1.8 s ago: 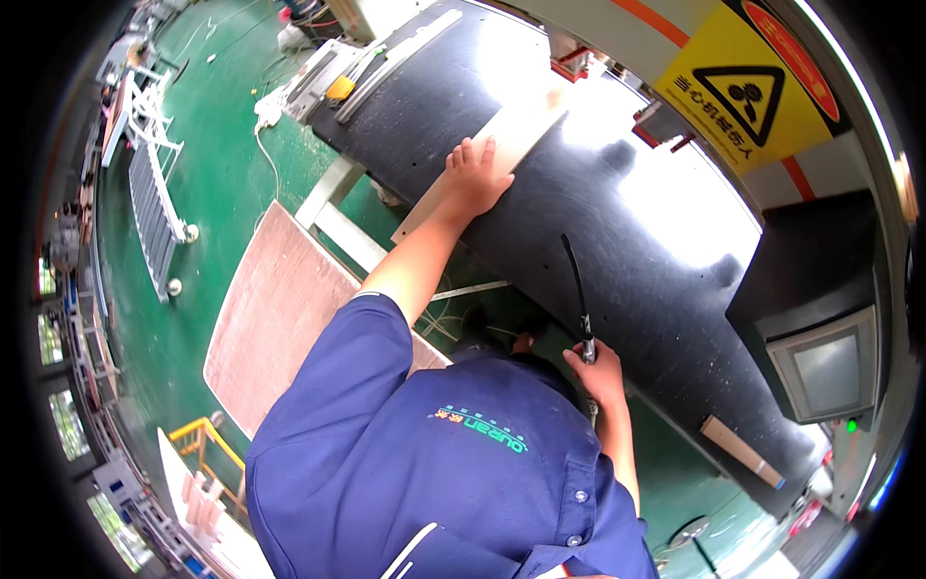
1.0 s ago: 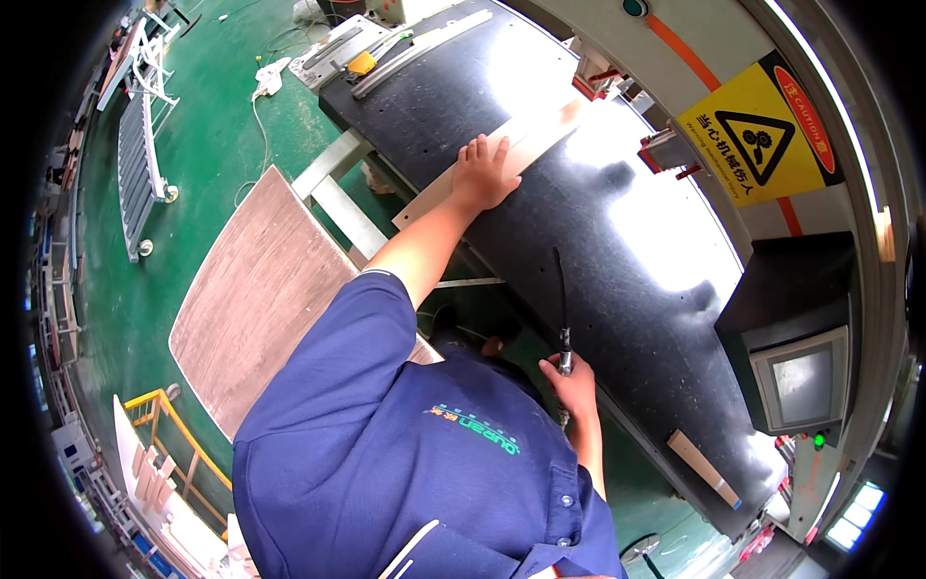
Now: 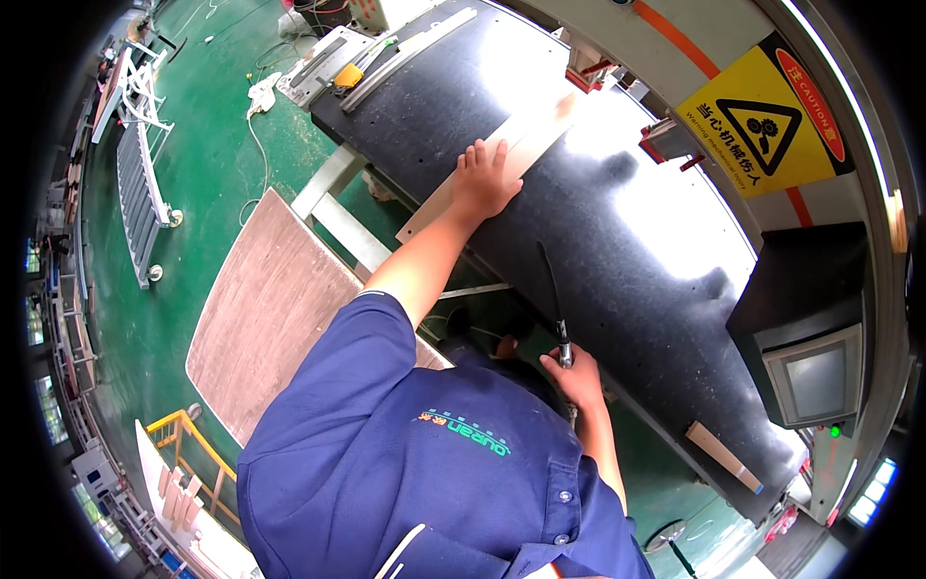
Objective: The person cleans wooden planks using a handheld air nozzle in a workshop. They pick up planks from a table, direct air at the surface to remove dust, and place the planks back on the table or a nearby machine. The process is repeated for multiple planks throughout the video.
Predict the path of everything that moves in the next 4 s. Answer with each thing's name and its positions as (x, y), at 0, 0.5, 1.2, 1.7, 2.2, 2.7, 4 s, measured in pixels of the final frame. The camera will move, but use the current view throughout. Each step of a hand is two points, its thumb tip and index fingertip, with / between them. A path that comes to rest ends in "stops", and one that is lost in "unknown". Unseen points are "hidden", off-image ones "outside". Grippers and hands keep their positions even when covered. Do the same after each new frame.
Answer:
air blow gun with black nozzle: (561, 333) (559, 335) (558, 331) (628, 243) (588, 140) (574, 119) (593, 308)
right hand: (544, 359)/(554, 360) (541, 362)/(552, 361) (540, 358)/(551, 358) (588, 262)/(587, 271) (537, 159)/(542, 176) (515, 137)/(519, 159) (569, 328)/(589, 323)

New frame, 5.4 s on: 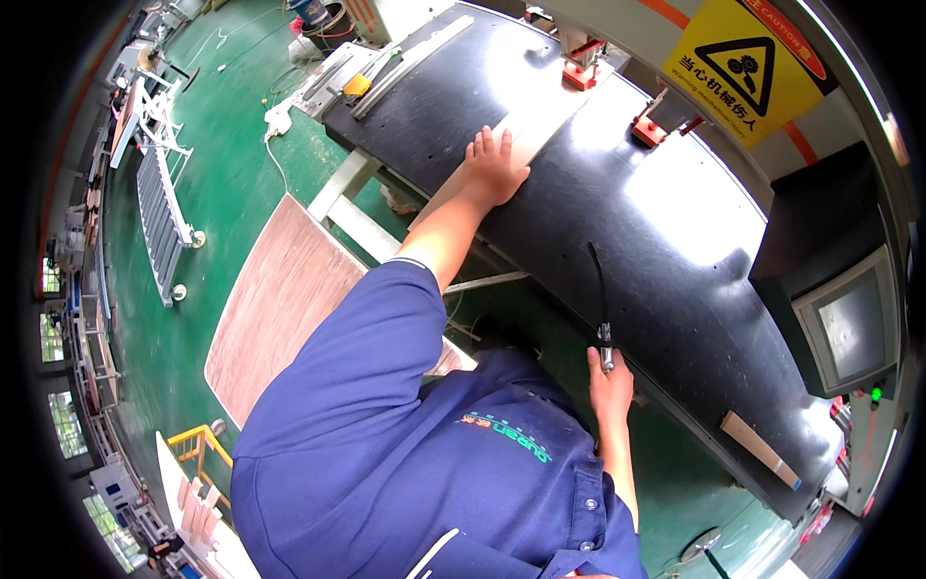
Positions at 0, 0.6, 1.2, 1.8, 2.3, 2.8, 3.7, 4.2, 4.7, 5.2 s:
air blow gun with black nozzle: (605, 336) (618, 334) (616, 338) (609, 339) (602, 334) (599, 331) (617, 359) (624, 384) (620, 413) (593, 387)
pair of stacked wooden planks: (502, 153) (506, 150) (506, 149) (506, 147) (504, 150) (506, 145) (526, 194) (565, 221) (573, 218) (539, 189)
right hand: (593, 349)/(602, 363) (604, 347)/(609, 362) (605, 350)/(605, 367) (598, 350)/(602, 368) (591, 347)/(596, 365) (588, 344)/(593, 361) (603, 373)/(603, 390) (607, 393)/(601, 410) (604, 416)/(592, 433) (577, 396)/(575, 413)

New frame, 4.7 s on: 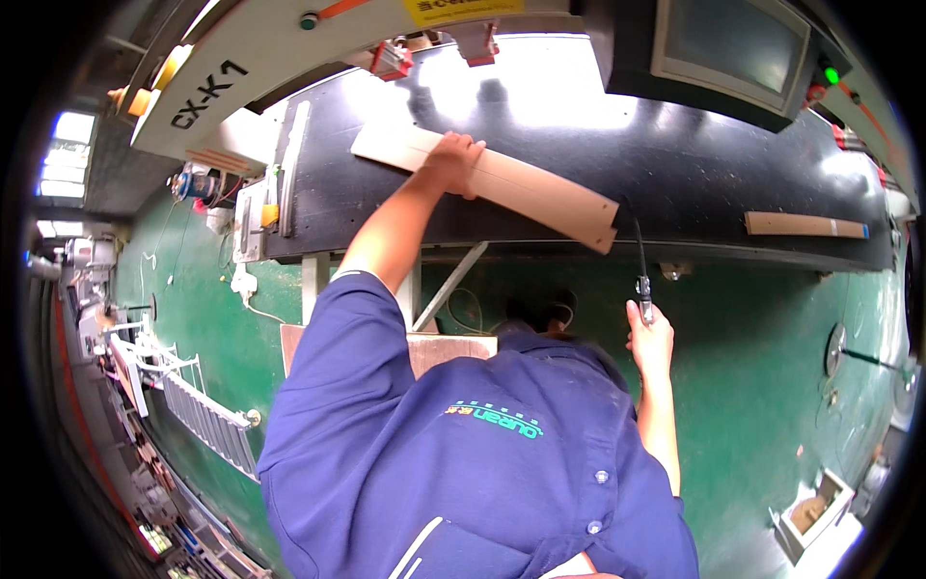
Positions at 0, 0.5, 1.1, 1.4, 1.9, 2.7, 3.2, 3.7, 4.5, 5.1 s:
air blow gun with black nozzle: (644, 289) (604, 287) (591, 282) (587, 281) (581, 283) (582, 279) (574, 273) stops
pair of stacked wooden planks: (488, 175) (446, 177) (406, 185) (403, 177) (399, 165) (407, 179) (405, 189) (405, 185) stops
left hand: (467, 190)/(481, 142) (464, 195)/(431, 156) (431, 182)/(380, 177) (427, 167)/(376, 167) (423, 141)/(372, 145) (428, 148)/(379, 138) (430, 176)/(392, 158) (431, 172)/(393, 156) unknown
right hand: (631, 303)/(635, 324) (596, 304)/(609, 319) (584, 301)/(600, 315) (581, 299)/(597, 314) (574, 299)/(592, 314) (577, 296)/(591, 309) (568, 291)/(584, 303) (565, 290)/(582, 298) (571, 290)/(587, 299) (575, 289)/(589, 298)

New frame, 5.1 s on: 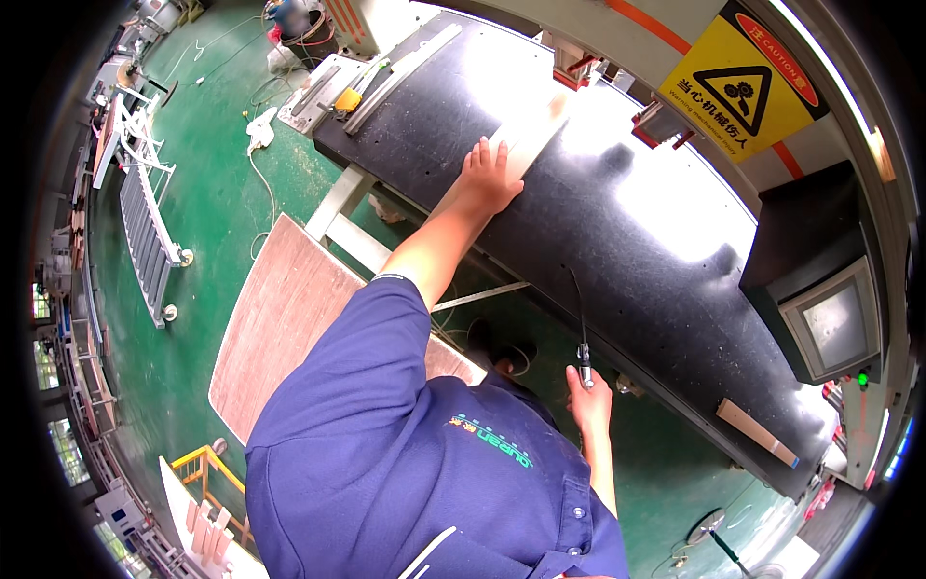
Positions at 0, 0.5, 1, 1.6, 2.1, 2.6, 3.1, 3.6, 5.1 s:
air blow gun with black nozzle: (583, 356) (591, 352) (620, 235) (582, 116) (566, 104) (575, 255) (588, 341) (611, 336) (663, 331)
right hand: (571, 370)/(575, 384) (577, 365)/(581, 379) (591, 245)/(587, 273) (551, 130)/(546, 161) (521, 108)/(513, 134) (553, 276)/(559, 296) (580, 352)/(583, 367) (603, 346)/(604, 360) (647, 337)/(641, 354)

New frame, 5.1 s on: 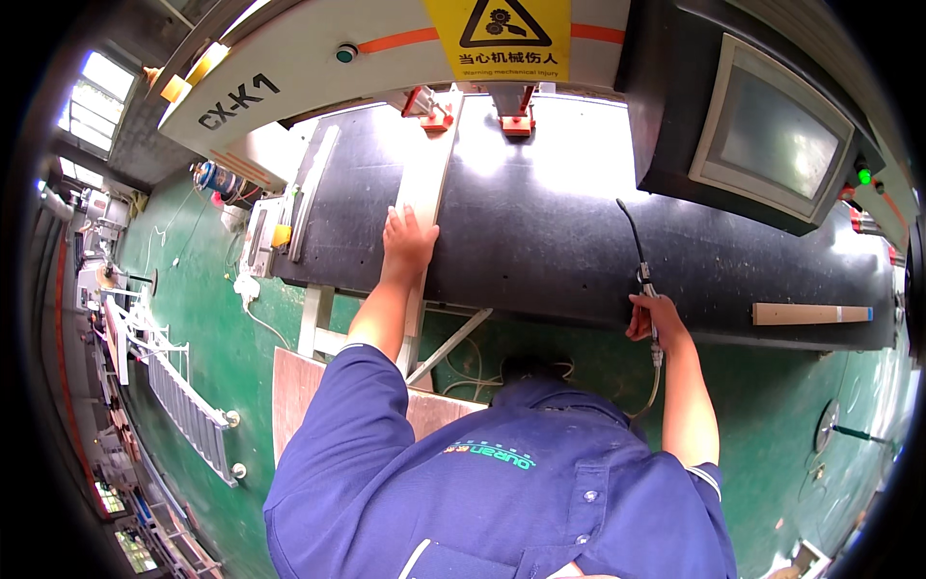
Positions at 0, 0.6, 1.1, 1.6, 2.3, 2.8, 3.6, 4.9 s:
air blow gun with black nozzle: (645, 279) (643, 278) (603, 298) (573, 305) (599, 305) (610, 318) (566, 337) (610, 354)
pair of stacked wooden planks: (417, 221) (417, 221) (416, 220) (415, 217) (416, 220) (442, 247) (447, 265) (455, 276)
right hand: (634, 295)/(637, 314) (633, 296)/(637, 314) (595, 322)/(601, 340) (571, 328)/(579, 344) (593, 329)/(597, 344) (599, 344)/(603, 359) (561, 363)/(572, 375) (612, 376)/(623, 384)

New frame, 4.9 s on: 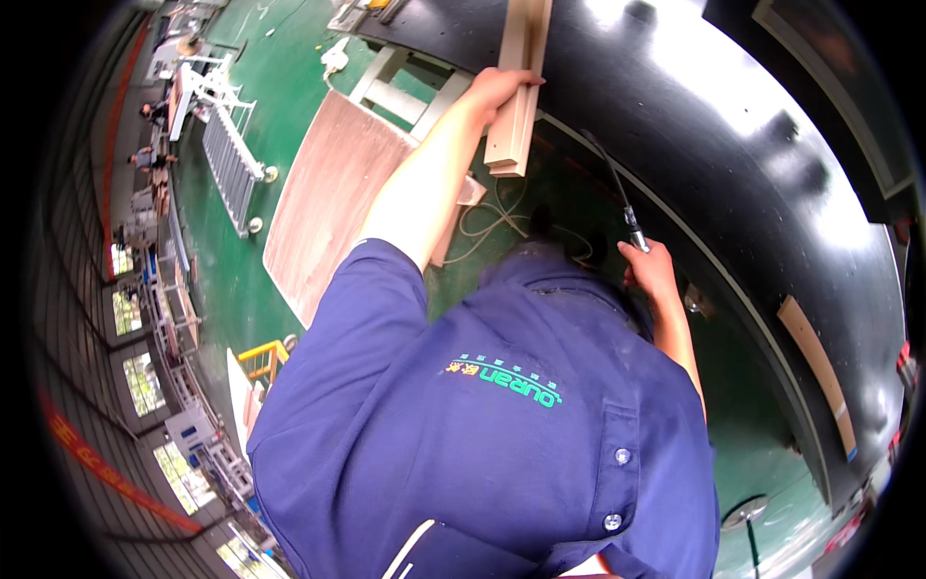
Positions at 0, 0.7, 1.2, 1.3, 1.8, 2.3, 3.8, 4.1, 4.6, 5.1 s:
air blow gun with black nozzle: (632, 221) (534, 214) (395, 331) (382, 348) (341, 370) (342, 382) hidden (340, 412) (342, 412) (352, 407)
pair of stacked wooden planks: (521, 69) (356, 261) (336, 430) (341, 443) (352, 484) (345, 490) stops
narrow wooden plank with white label: hidden hidden (399, 559) (399, 559) (399, 559) (399, 559) (400, 552) (400, 542) stops
left hand: (539, 80)/(531, 90) (383, 294)/(404, 278) (369, 429)/(369, 421) (370, 437)/(372, 434) (357, 468)/(373, 477) (348, 477)/(359, 487) (423, 526)/(431, 537) (418, 512)/(430, 525) (453, 540)/(468, 549) (440, 532)/(453, 538)
right hand: (622, 244)/(628, 261) (539, 239)/(555, 246) (413, 341)/(424, 338) (399, 355)/(407, 350) (354, 372)/(359, 365) (353, 386)/(355, 382) (346, 411)/(343, 404) (347, 411)/(344, 407) (349, 413)/(347, 407) (363, 410)/(363, 403)

